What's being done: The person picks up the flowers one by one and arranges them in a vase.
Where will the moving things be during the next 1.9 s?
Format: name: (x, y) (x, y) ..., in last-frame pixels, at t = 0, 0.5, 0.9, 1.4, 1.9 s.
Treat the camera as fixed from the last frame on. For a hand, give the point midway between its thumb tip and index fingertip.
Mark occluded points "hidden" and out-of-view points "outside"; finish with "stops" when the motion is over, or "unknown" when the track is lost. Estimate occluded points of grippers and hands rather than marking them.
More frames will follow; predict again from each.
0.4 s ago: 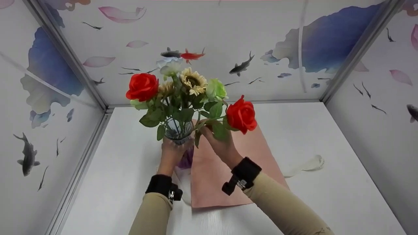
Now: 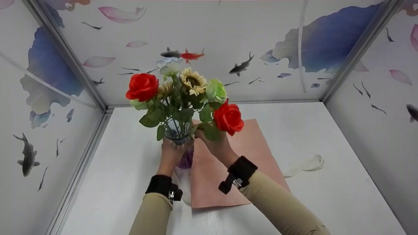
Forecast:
red rose with leafy stem: (229, 117) (224, 110) (224, 103) (221, 97) (221, 103)

